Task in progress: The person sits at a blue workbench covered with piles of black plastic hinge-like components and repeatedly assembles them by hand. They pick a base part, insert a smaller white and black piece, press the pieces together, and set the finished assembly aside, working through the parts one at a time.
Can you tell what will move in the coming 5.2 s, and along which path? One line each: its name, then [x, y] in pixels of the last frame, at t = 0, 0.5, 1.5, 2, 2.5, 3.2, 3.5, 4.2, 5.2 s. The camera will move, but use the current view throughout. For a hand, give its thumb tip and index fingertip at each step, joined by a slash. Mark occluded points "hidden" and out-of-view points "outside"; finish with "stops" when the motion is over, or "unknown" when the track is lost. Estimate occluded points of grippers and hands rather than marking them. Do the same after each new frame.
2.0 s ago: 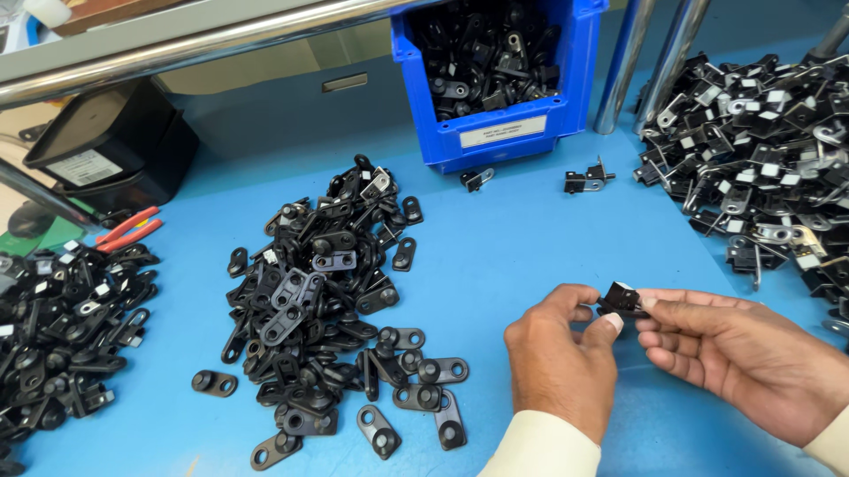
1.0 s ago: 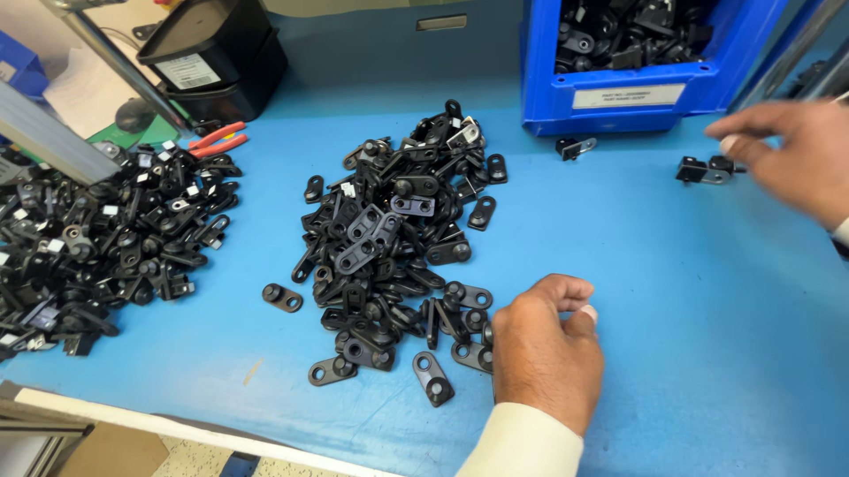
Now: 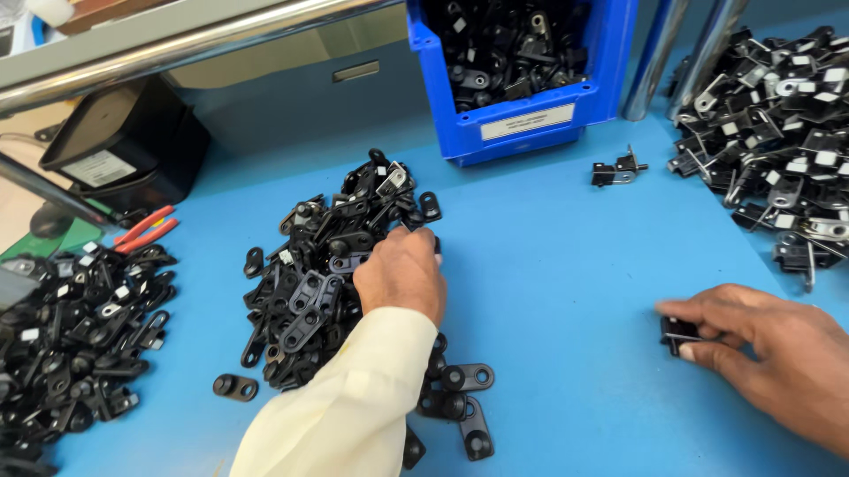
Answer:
black metal bracket with white pad: [678, 334] [679, 360] [665, 316] [659, 316] [653, 316] [644, 315] [637, 316] hidden [683, 321]
black oval base with two holes: [436, 246] [586, 318] [649, 334] [650, 320] [647, 328] [642, 337] [640, 335] [634, 313] [674, 334]
left hand: [431, 262]/[430, 255] [557, 282]/[548, 295] [631, 331]/[616, 340] [645, 337]/[626, 343] [646, 335]/[628, 326] [648, 331]/[617, 307] [616, 316]/[598, 307] [641, 341]/[622, 312] [681, 349]/[670, 307]
right hand: [694, 358]/[670, 311] [673, 373]/[668, 342] [672, 333]/[667, 299] [660, 338]/[661, 306] [655, 341]/[650, 312] [665, 313]/[652, 308] [650, 315]/[643, 306] [652, 308]/[644, 306] [700, 325]/[691, 338]

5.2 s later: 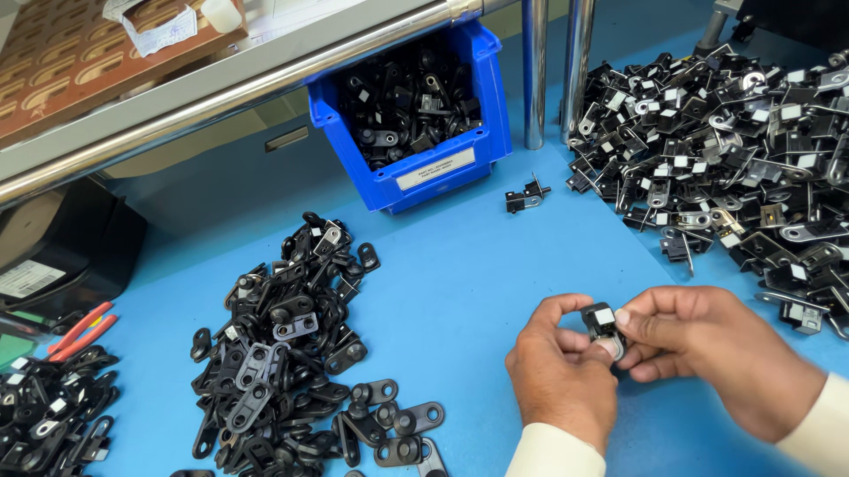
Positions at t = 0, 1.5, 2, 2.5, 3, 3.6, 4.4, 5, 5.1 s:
black metal bracket with white pad: [601, 321] [600, 306] [599, 302] [600, 298] [595, 293] [602, 287] [601, 290] [604, 296] [602, 301]
black oval base with two holes: [604, 333] [594, 303] [589, 298] [589, 297] [583, 293] [597, 286] [600, 290] [594, 299] [592, 304]
left hand: [608, 346]/[593, 310] [611, 297]/[594, 289] [607, 287]/[584, 281] [599, 290]/[590, 293] [595, 281]/[578, 281] [589, 285]/[594, 293] [587, 294]/[595, 296] [614, 328]/[579, 288] [601, 322]/[585, 301]
right hand: [628, 319]/[625, 332] [637, 295]/[627, 295] [630, 296]/[617, 299] [621, 297]/[610, 301] [624, 288]/[612, 293] [623, 290]/[609, 300] [619, 292]/[608, 312] [644, 287]/[624, 293] [638, 289]/[620, 297]

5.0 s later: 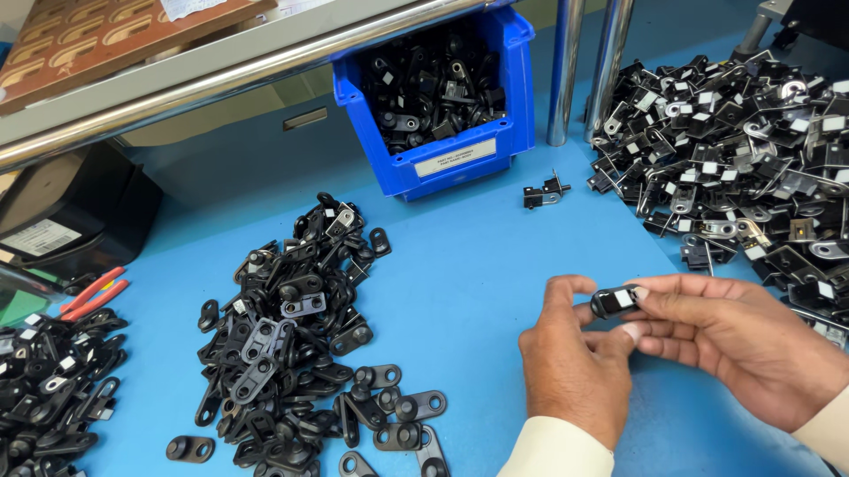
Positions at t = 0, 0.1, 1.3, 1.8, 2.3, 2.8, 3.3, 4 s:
black metal bracket with white pad: [617, 301] [615, 306] [611, 309] [589, 318] [588, 312] [524, 275] hidden hidden
black oval base with two holes: [606, 303] [604, 308] [610, 321] [581, 323] [590, 321] [534, 278] hidden hidden
black metal bracket with white pad: [540, 197] [540, 197] [540, 197] [540, 197] [540, 197] [540, 197] [540, 197] [595, 299]
left hand: [626, 334]/[592, 290] [613, 327]/[598, 304] [626, 316]/[594, 293] [600, 324]/[573, 305] [602, 317]/[575, 300] [538, 349]/[524, 336] [469, 353]/[461, 338] [363, 344]/[351, 315]
right hand: [658, 295]/[636, 300] [652, 297]/[632, 303] [634, 305]/[628, 319] [637, 318]/[629, 322] [626, 342]/[607, 302] [541, 269]/[525, 266] [580, 201]/[577, 181] [600, 305]/[593, 282]

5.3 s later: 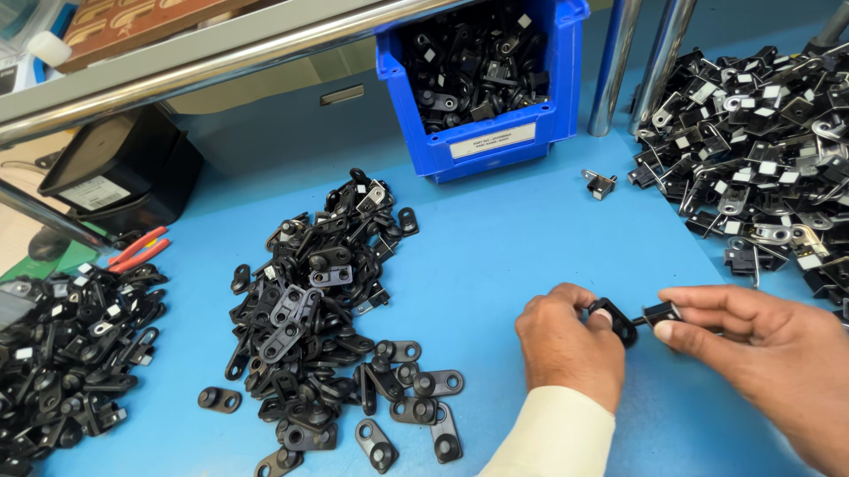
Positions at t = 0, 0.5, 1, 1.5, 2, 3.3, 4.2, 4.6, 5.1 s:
black metal bracket with white pad: [659, 313] [636, 323] [639, 336] [631, 318] [621, 322] [630, 326] [623, 325] [606, 317] [607, 315]
black oval base with two holes: [613, 321] [626, 335] [619, 330] [612, 326] [606, 321] [630, 340] [617, 334] [611, 323] [615, 317]
left hand: [598, 313]/[592, 309] [617, 338]/[601, 345] [616, 336]/[603, 339] [622, 348]/[612, 336] [605, 336]/[582, 313] [641, 348]/[607, 316] [625, 349]/[606, 318] [618, 338]/[588, 313] [628, 322]/[584, 303]
right hand: [669, 335]/[671, 304] [644, 341]/[645, 311] [636, 349]/[622, 319] [635, 326]/[627, 313] [638, 320]/[634, 319] [649, 324]/[644, 343] [653, 340]/[642, 349] [646, 353]/[640, 346] [655, 331]/[642, 331]

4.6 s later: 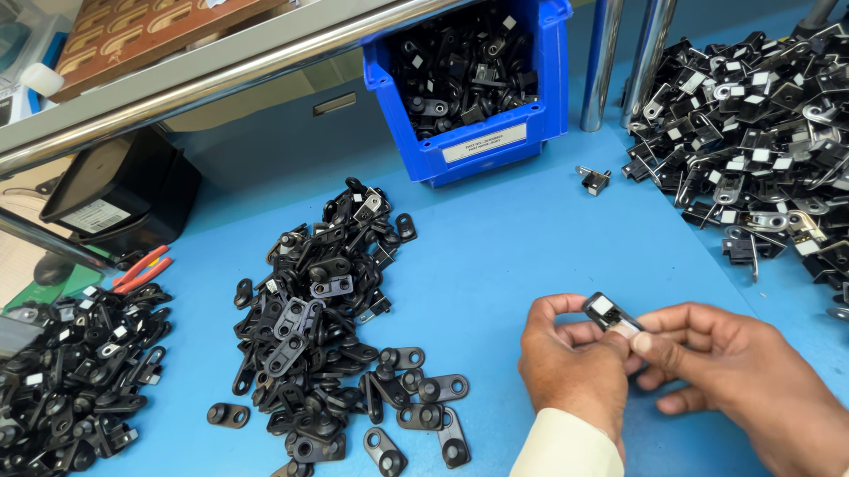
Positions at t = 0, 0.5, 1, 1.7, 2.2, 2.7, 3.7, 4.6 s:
black metal bracket with white pad: [608, 313] [609, 310] [647, 315] [643, 316] [631, 311] [632, 309] [660, 297] [603, 335]
black oval base with two holes: [613, 318] [617, 312] [643, 311] [641, 310] [620, 313] [621, 308] [650, 299] [609, 333]
left hand: [620, 332]/[590, 309] [630, 317]/[585, 299] [630, 303]/[622, 305] [623, 303]/[619, 315] [634, 307]/[608, 307] [647, 313]/[613, 303] [655, 306]/[634, 300] [604, 358]/[584, 338]
right hand: [651, 345]/[644, 338] [658, 323]/[645, 323] [669, 316]/[654, 327] [655, 314]/[645, 330] [658, 319]/[644, 320] [662, 312]/[649, 313] [690, 293]/[669, 298] [620, 312]/[622, 311]

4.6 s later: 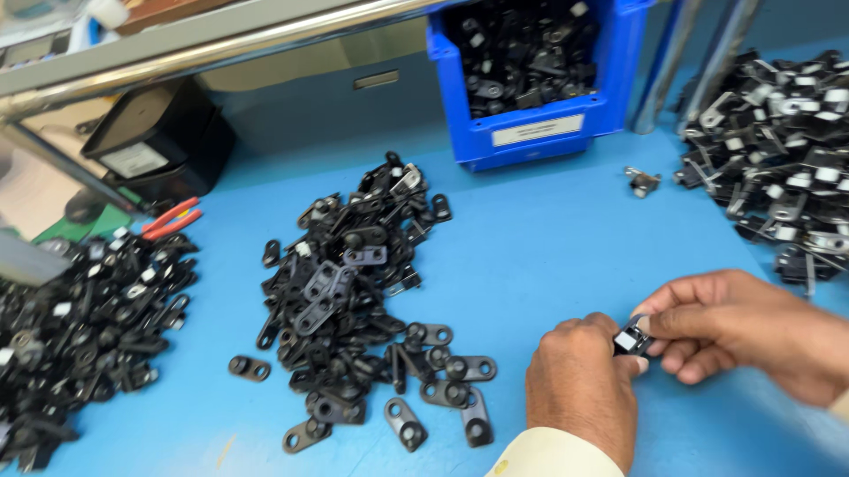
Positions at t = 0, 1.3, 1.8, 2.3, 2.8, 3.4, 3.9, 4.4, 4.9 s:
black metal bracket with white pad: [642, 182] [701, 355] [720, 322] [726, 347] [691, 331] [679, 346] [676, 331] [669, 331] [656, 325]
black oval base with two holes: [440, 207] hidden [624, 319] [612, 318] [678, 345] [662, 337] [661, 331] [659, 327] [649, 323]
left hand: [633, 362]/[614, 340] [442, 215]/[442, 206] [605, 307]/[609, 307] [587, 317]/[581, 307] [644, 334]/[641, 340] [655, 342]/[644, 351] [670, 353]/[656, 349] [648, 333]/[645, 321] [656, 354]/[634, 327]
right hand: [649, 320]/[648, 320] [691, 373]/[689, 340] [711, 341]/[722, 315] [707, 361]/[719, 336] [703, 351]/[704, 331] [679, 360]/[674, 328] [682, 348]/[678, 327] [681, 333]/[670, 324] [671, 321]/[667, 319]

